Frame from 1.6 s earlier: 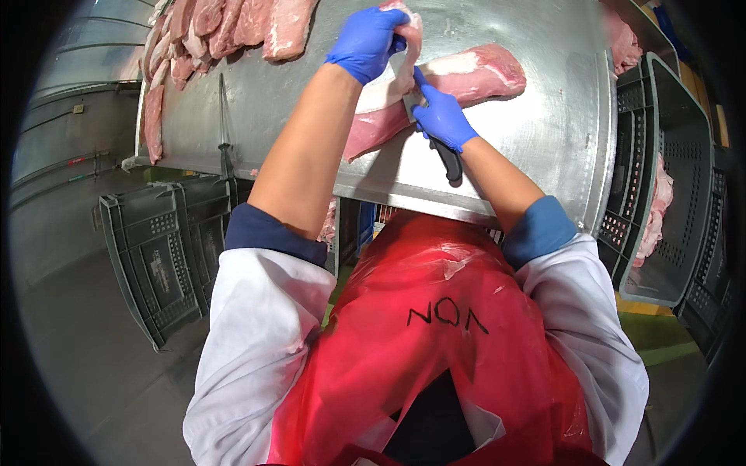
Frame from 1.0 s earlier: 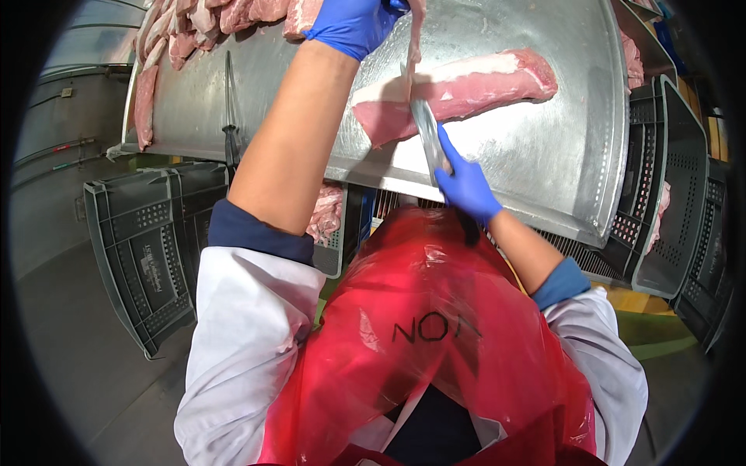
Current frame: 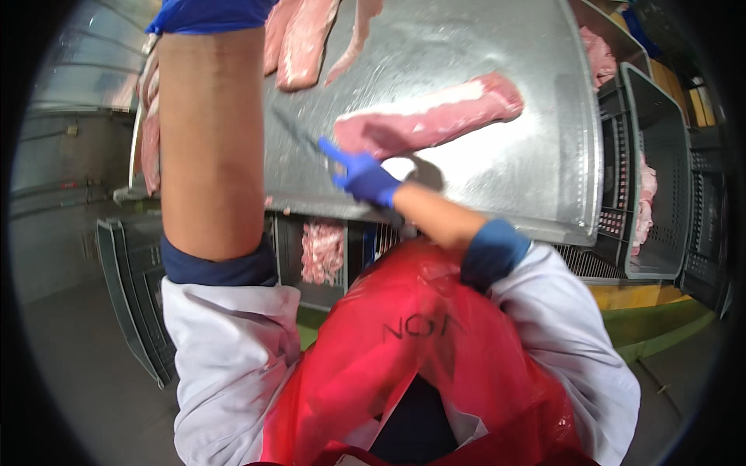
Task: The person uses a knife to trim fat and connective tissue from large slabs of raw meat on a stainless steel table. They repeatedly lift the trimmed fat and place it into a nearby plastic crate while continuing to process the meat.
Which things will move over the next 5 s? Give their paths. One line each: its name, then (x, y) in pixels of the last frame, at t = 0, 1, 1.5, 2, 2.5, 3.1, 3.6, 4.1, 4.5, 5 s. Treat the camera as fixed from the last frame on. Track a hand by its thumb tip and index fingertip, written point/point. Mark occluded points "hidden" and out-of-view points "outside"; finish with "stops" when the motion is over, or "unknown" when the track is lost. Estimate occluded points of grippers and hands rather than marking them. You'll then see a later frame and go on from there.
black-handled knife: (329, 157) (496, 101) (519, 125) (494, 120) (519, 108) (468, 98) (481, 138) (477, 143) (460, 140) (439, 150)
pork loin slab: (429, 120) (435, 130) (450, 141) (443, 137) (441, 131) (430, 137) (422, 144) (427, 143) (430, 141) (431, 136)
long strip of white fat: hidden hidden hidden hidden hidden hidden (425, 107) (426, 106) (425, 101) (399, 89)
right hand: (341, 171)/(326, 138) (495, 113)/(502, 79) (528, 140)/(518, 103) (505, 150)/(503, 114) (513, 122)/(525, 90) (475, 115)/(467, 86) (484, 139)/(467, 105) (475, 144)/(459, 110) (469, 150)/(451, 117) (451, 159)/(434, 128)

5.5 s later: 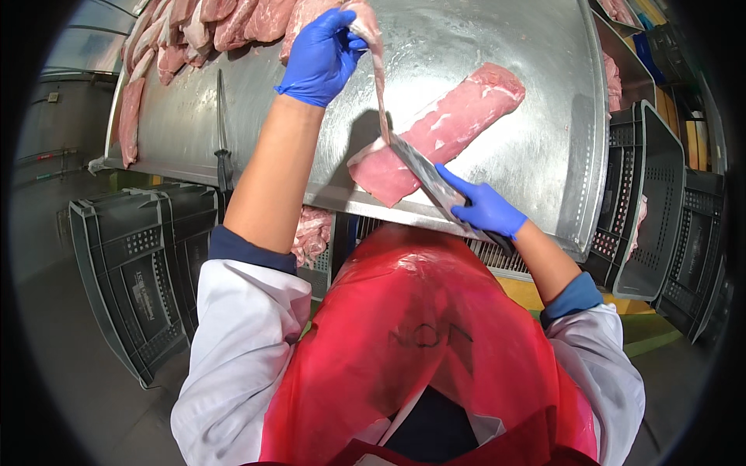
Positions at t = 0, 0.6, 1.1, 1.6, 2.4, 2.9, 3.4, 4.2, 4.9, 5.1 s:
black-handled knife: (445, 196) (370, 167) (429, 163) (506, 108) (513, 102) (526, 219) (493, 117) (472, 135) (446, 190) (429, 199)
pork loin slab: (437, 134) (447, 128) (450, 129) (448, 128) (455, 140) (452, 143) (453, 146) (455, 141) (458, 143) (446, 142)
long strip of white fat: (379, 70) (373, 60) (627, 167) (639, 218) stops
short meat trimming: hidden hidden hidden hidden hidden hidden hidden hidden (443, 108) (417, 106)
left hand: (347, 15)/(354, 17) outside (696, 262)/(693, 252) (453, 97)/(448, 99) (461, 107)/(459, 111) (417, 68)/(408, 65) (462, 111)/(453, 109) (466, 105)/(460, 114) (454, 91)/(454, 95) (422, 78)/(426, 78)
right hand: (446, 194)/(432, 154) (386, 185)/(363, 144) (440, 182)/(430, 141) (502, 122)/(517, 90) (507, 109)/(519, 75) (532, 238)/(528, 185) (489, 127)/(509, 97) (473, 146)/(480, 113) (447, 189)/(447, 152) (435, 206)/(434, 166)

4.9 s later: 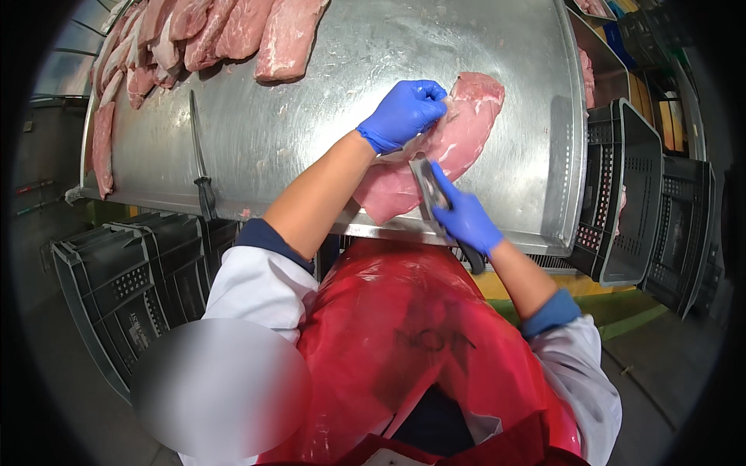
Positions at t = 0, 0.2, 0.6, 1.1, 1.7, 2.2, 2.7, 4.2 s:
black-handled knife: (436, 204) (420, 215) (368, 202) (447, 124) (504, 231) (550, 232) (543, 202) (408, 49)
pork loin slab: (445, 157) (435, 159) (435, 158) (428, 156) (479, 139) (464, 125) (628, 36) hidden
pork loin slab: (289, 33) (289, 33) (289, 33) (289, 33) (289, 33) (289, 33) (289, 33) (377, 103)
short meat trimming: (431, 126) (408, 127) (271, 179) hidden hidden hidden hidden hidden
cut half of pork loin: hidden hidden hidden hidden (414, 110) (635, 79) hidden hidden
left hand: (442, 108)/(441, 112) (412, 99)/(415, 98) (204, 185)/(211, 160) (358, 236)/(341, 208) (429, 79)/(419, 77) (464, 128)/(440, 99) (382, 5)/outside (391, 95)/(370, 51)
right hand: (437, 204)/(434, 166) (426, 221)/(422, 181) (385, 223)/(369, 186) (455, 136)/(444, 102) (511, 251)/(510, 211) (541, 254)/(560, 225) (533, 227)/(555, 195) (411, 45)/(411, 22)

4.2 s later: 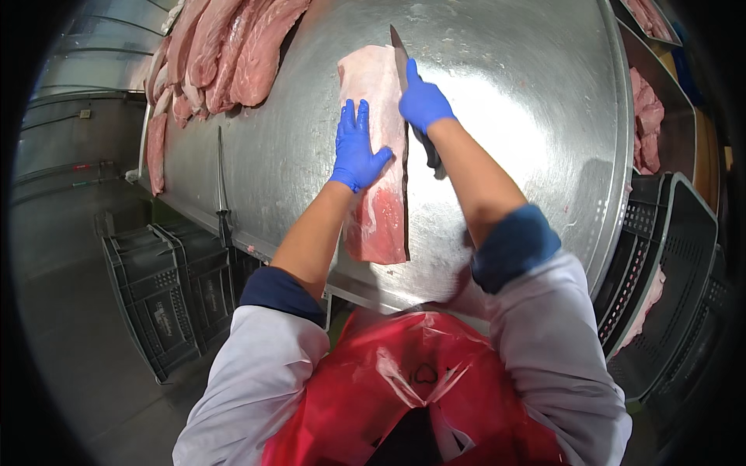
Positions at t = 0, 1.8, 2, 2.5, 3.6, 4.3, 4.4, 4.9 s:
black-handled knife: (410, 96) (523, 314) (539, 303) (444, 159) (435, 207) (456, 194) (450, 206) (491, 248)
pork loin slab: (375, 157) (361, 148) (402, 172) (417, 195) (407, 197) (410, 200) (410, 199) (434, 198)
thick strip of fatty meat: hidden hidden hidden (368, 162) (186, 294) hidden hidden hidden
left hand: (387, 150)/(363, 102) (340, 138)/(355, 125) (363, 122)/(362, 120) (358, 107)/(369, 98) (117, 337)/(120, 320) (363, 262)/(356, 237) (362, 261)/(356, 238) (424, 165)/(413, 159)
right hand: (410, 92)/(417, 60) (510, 338)/(541, 298) (527, 326)/(559, 286) (439, 163)/(455, 118) (425, 204)/(427, 153) (453, 207)/(464, 158) (447, 220)/(458, 170) (483, 266)/(512, 207)

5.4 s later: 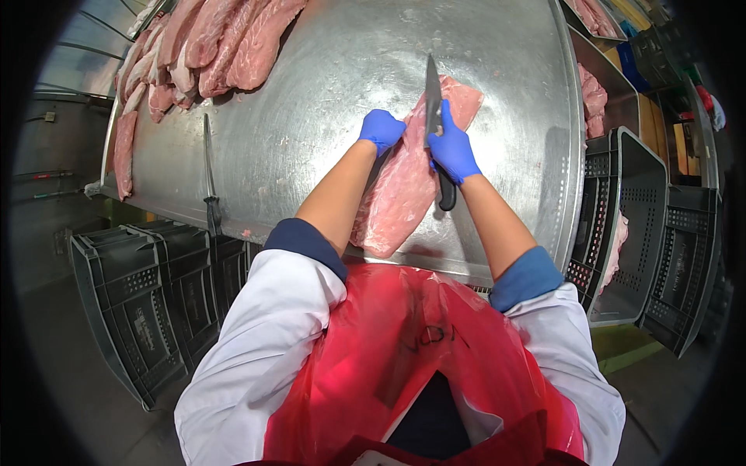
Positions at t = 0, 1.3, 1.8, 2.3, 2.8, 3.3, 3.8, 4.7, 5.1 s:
black-handled knife: (436, 130) (420, 191) (393, 168) (427, 226) (377, 214) (347, 255) (495, 146) (423, 126) (405, 169)
pork loin slab: (413, 169) (401, 167) (396, 163) (394, 162) (386, 156) (373, 160) (381, 147) (401, 142) (404, 140)
thin strip of pink meat: hidden hidden (381, 135) (350, 156) (328, 162) (206, 287) hidden hidden hidden
left hand: (404, 128)/(393, 131) (382, 131)/(378, 144) (383, 137)/(375, 142) (348, 131)/(347, 131) (314, 115)/(317, 111) (125, 329)/(103, 286) (395, 172)/(362, 128) (390, 155)/(390, 164) (385, 154)/(387, 161)
right hand: (433, 135)/(446, 100) (421, 193)/(413, 156) (408, 181)/(388, 146) (433, 227)/(396, 199) (379, 214)/(344, 190) (362, 261)/(324, 242) (490, 157)/(505, 123) (423, 137)/(426, 95) (423, 181)/(398, 147)

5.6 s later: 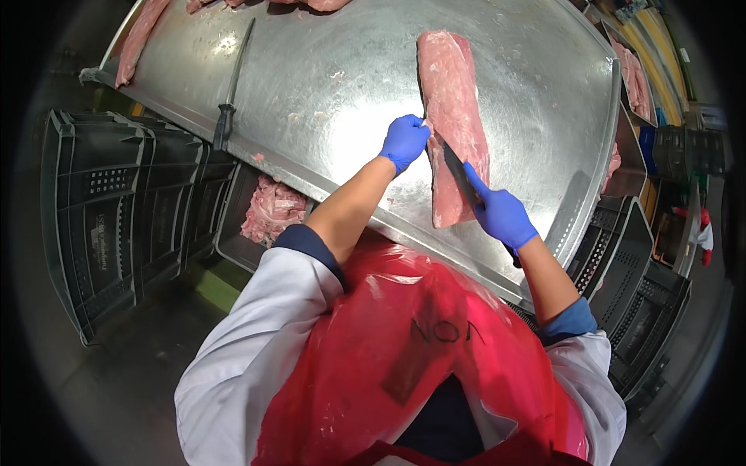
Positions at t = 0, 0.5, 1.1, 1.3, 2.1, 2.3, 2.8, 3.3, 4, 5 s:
black-handled knife: (471, 192) (446, 165) (469, 233) (434, 193) (518, 181) (536, 195) (536, 244) (533, 260) (551, 216) (549, 165)
pork loin slab: (455, 128) (448, 126) (448, 133) (456, 137) (426, 122) (431, 116) (457, 135) (450, 91) (484, 162) (492, 163)
left hand: (429, 127)/(428, 132) (436, 138)/(436, 138) (424, 139)/(424, 137) (432, 139)/(430, 139) (382, 158)/(347, 126) (449, 145)/(427, 91) (469, 143)/(433, 94) (461, 94)/(452, 81) (479, 188)/(500, 147) (522, 153)/(516, 148)
right hand: (482, 205)/(466, 166) (456, 179)/(444, 138) (478, 240)/(461, 205) (450, 210)/(433, 173) (515, 199)/(530, 166) (529, 210)/(551, 182) (527, 256)/(551, 236) (519, 275)/(546, 258) (542, 222)/(566, 213) (540, 178)/(564, 157)

